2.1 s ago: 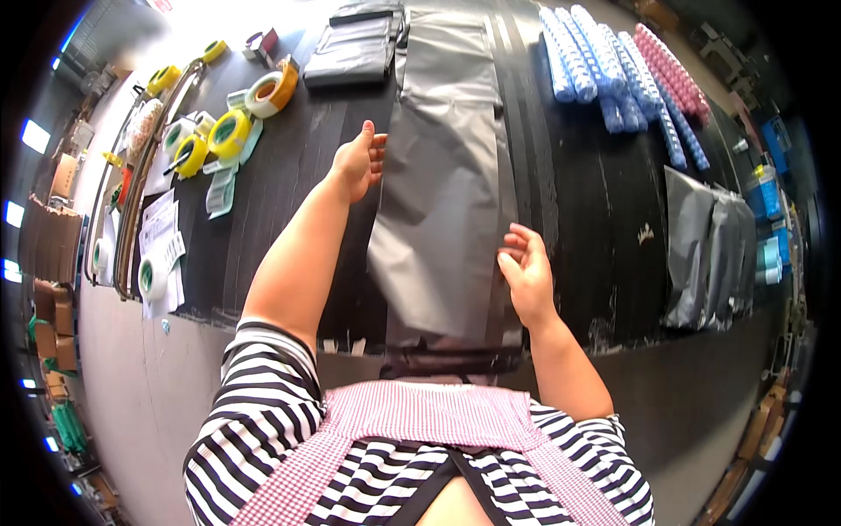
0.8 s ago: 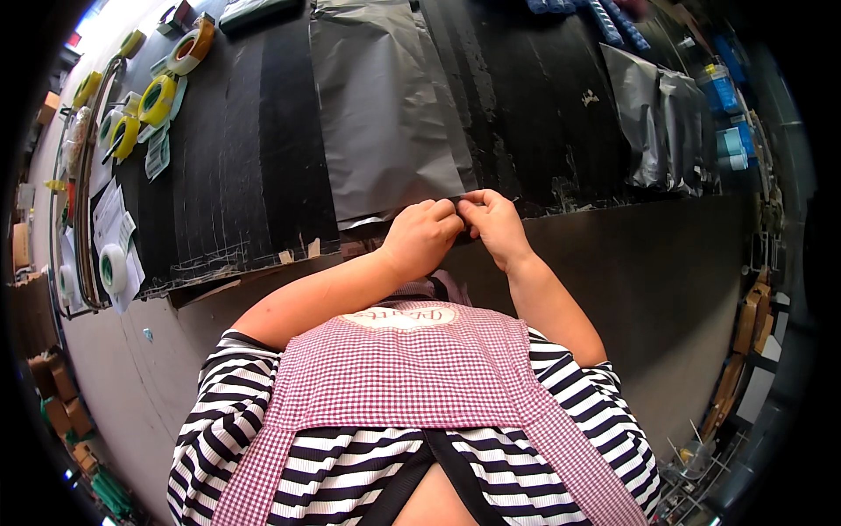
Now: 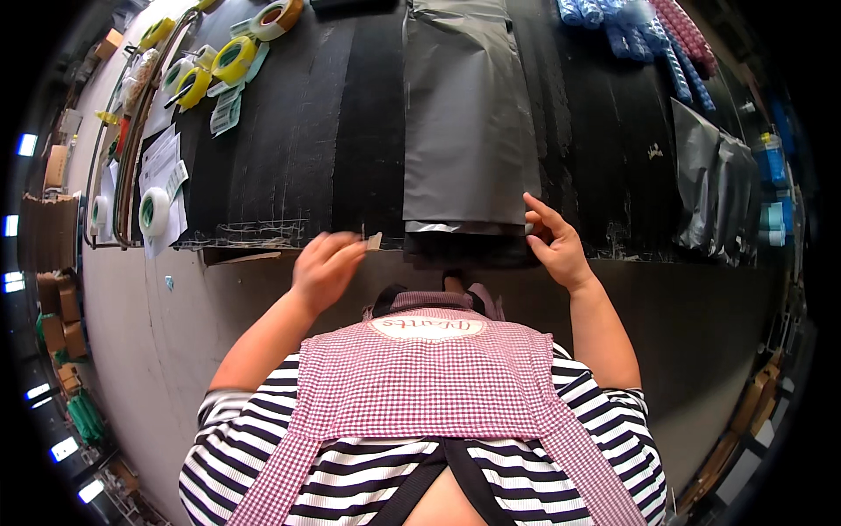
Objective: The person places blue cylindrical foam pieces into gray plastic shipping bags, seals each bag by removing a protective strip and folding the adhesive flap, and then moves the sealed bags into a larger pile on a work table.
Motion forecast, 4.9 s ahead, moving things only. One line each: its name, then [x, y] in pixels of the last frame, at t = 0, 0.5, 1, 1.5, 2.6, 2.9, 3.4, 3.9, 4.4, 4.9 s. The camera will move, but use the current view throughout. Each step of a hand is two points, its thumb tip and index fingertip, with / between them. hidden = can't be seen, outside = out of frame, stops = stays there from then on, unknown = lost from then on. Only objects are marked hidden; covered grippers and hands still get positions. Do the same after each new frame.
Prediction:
gray plastic shipping bag: [464, 121] [463, 123] [466, 121] [468, 121] [512, 89] [673, 137] [683, 175] stops
blue foam cylinder: outside outside outside outside outside outside outside outside [601, 16] [622, 132]
left hand: [359, 260]/[361, 248] [405, 233]/[414, 234] [418, 220]/[415, 222] [419, 200]/[399, 200] [408, 220]/[412, 215] [422, 223]/[426, 212] [445, 251]/[451, 226] [456, 256]/[455, 231] [451, 251]/[452, 225] [451, 244]/[464, 221]
right hand: [532, 240]/[526, 202] [523, 227]/[514, 226] [517, 220]/[521, 221] [516, 204]/[529, 223] [538, 156]/[522, 126] [671, 215]/[702, 178] [585, 39]/[603, 21] [585, 16]/[577, 13] [609, 113]/[604, 79] [620, 244]/[615, 203]

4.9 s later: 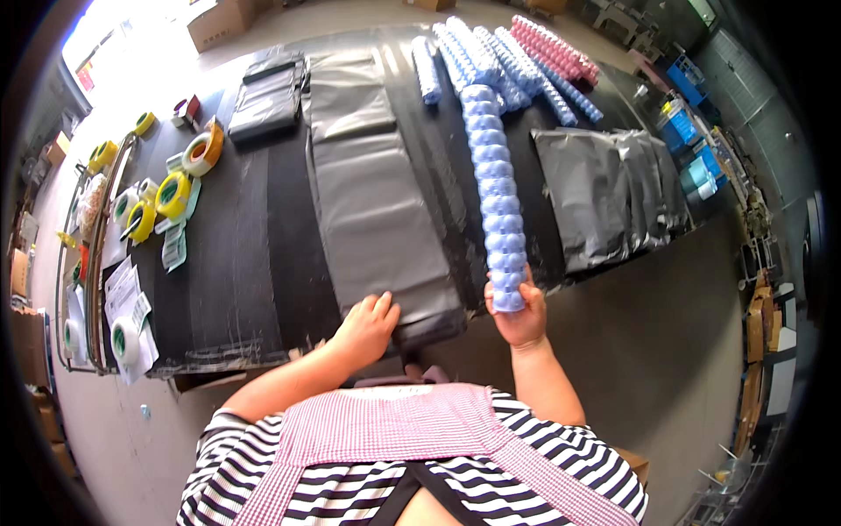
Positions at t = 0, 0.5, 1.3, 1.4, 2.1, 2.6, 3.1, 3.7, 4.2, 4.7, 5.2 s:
blue foam cylinder: [497, 195] [492, 300] [414, 355] [414, 347] hidden hidden hidden hidden hidden hidden hidden
left hand: [387, 334]/[393, 312] [391, 310]/[392, 304] [398, 310]/[405, 306] [399, 312]/[407, 310] [388, 317]/[392, 313] [361, 329]/[346, 311] [335, 216]/[325, 222] [326, 149]/[314, 134] [322, 145]/[321, 133] [331, 110]/[330, 107] [321, 147]/[315, 148]
right hand: [527, 287]/[513, 255] [493, 363]/[495, 345] [446, 416]/[455, 382] [429, 404]/[441, 363] [410, 271]/[416, 231] [443, 313]/[447, 304] [431, 192]/[432, 188] [389, 134]/[390, 122] [392, 126]/[384, 118] [377, 84]/[375, 80] [394, 141]/[385, 126]

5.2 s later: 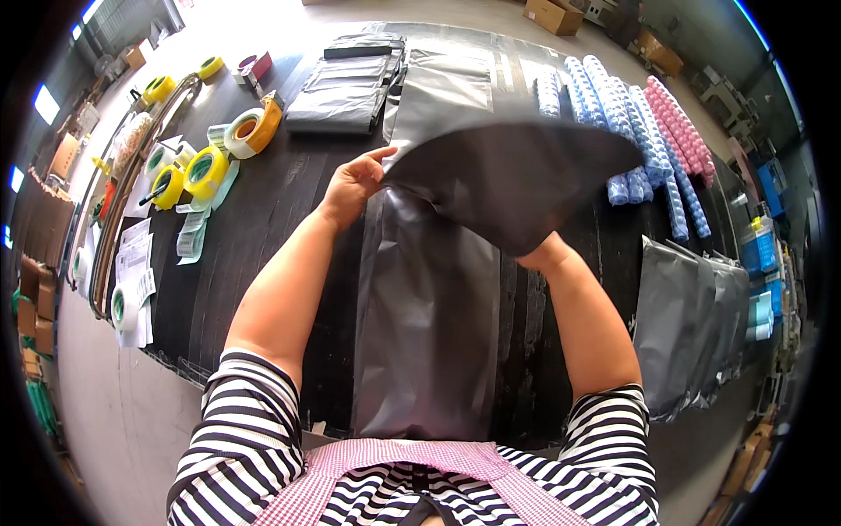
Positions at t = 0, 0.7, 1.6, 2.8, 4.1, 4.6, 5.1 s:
gray plastic shipping bag: [440, 256] [427, 295] [429, 311] [432, 329] [434, 328] [431, 337] [423, 347]
left hand: [392, 179]/[384, 180] [378, 146]/[384, 153] [387, 221]/[363, 197] [448, 465]/[455, 455] [387, 496]/[382, 496] [293, 436]/[295, 432] [361, 406]/[374, 402]
right hand: [490, 215]/[485, 188] [502, 178]/[506, 174] [489, 229]/[513, 209] [480, 432]/[485, 425] [481, 430]/[488, 416] [492, 429]/[491, 410] [481, 426]/[471, 422]

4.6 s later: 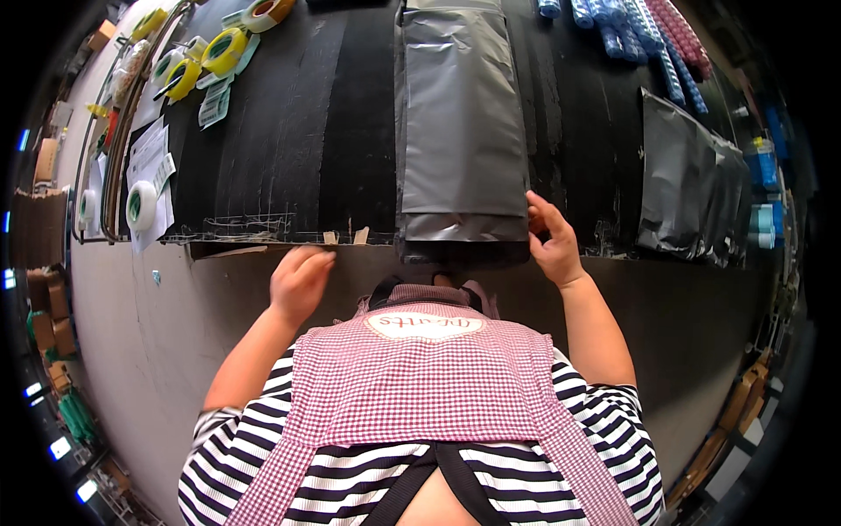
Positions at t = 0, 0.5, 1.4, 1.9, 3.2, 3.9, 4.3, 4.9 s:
gray plastic shipping bag: [463, 129] [459, 124] [459, 127] [458, 119] [640, 156] [643, 175] stops
blue foam cylinder: [548, 8] [548, 8] [548, 8] [548, 8] [548, 8] outside [546, 2] [566, 134]
left hand: [328, 269]/[331, 262] [400, 212]/[415, 199] [413, 232]/[419, 228] [419, 189]/[398, 211] [421, 228]/[432, 205] [441, 238]/[450, 217] [441, 240]/[447, 216] [432, 231]/[444, 204]
right hand: [529, 230]/[528, 201] [521, 219]/[511, 212] [508, 227]/[505, 223] [506, 197]/[517, 223] [639, 229]/[667, 194] [526, 5]/outside [554, 54]/[570, 42] [554, 223]/[603, 191]

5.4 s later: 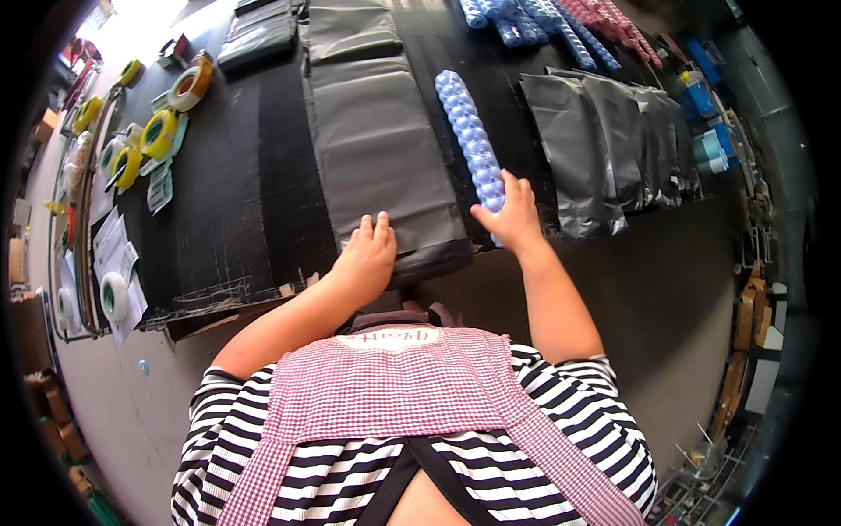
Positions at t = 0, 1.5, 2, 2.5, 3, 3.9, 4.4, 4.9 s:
gray plastic shipping bag: [378, 131] [396, 116] [390, 120] [393, 134] [385, 138] [376, 150] [376, 134] [394, 180]
blue foam cylinder: [472, 142] [442, 281] [426, 257] hidden hidden hidden hidden hidden
left hand: [381, 266]/[388, 229] [397, 251]/[403, 249] [397, 259]/[403, 256] [392, 266]/[395, 261] [331, 93]/[329, 96] [323, 84]/[324, 76] [332, 81]/[335, 70] [322, 82]/[314, 83]
right hand: [478, 212]/[508, 172] [441, 308]/[462, 251] [431, 261]/[432, 208] [458, 243]/[468, 189] [438, 85]/[436, 81] [405, 13]/[396, 35] outside [445, 104]/[448, 99]

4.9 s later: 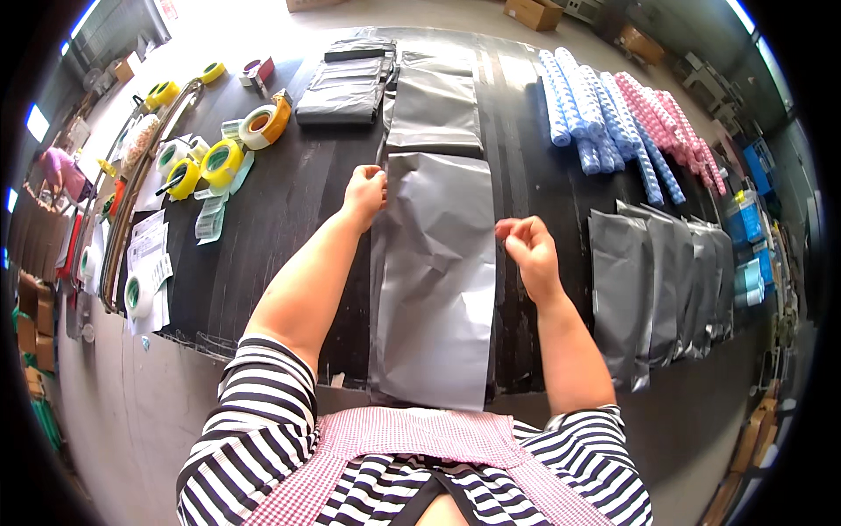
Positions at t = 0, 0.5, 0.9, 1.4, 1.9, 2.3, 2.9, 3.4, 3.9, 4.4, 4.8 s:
left hand: [390, 174]/[382, 170] [407, 362]/[404, 330] [407, 341]/[401, 323] [472, 367]/[479, 323] [438, 384]/[466, 356] [439, 362]/[465, 347] [478, 402]/[484, 392] [459, 423]/[470, 421] [271, 425]/[275, 420] [373, 388]/[388, 383] [389, 399]/[394, 397]
right hand: [507, 243]/[511, 239] [480, 366]/[499, 321] [497, 356]/[516, 330] [477, 390]/[483, 402] [481, 395]/[480, 402] [481, 394]/[482, 402] [485, 406]/[483, 403] [487, 398]/[480, 398] [508, 395]/[509, 384] [491, 383]/[481, 377] [487, 392]/[481, 390]

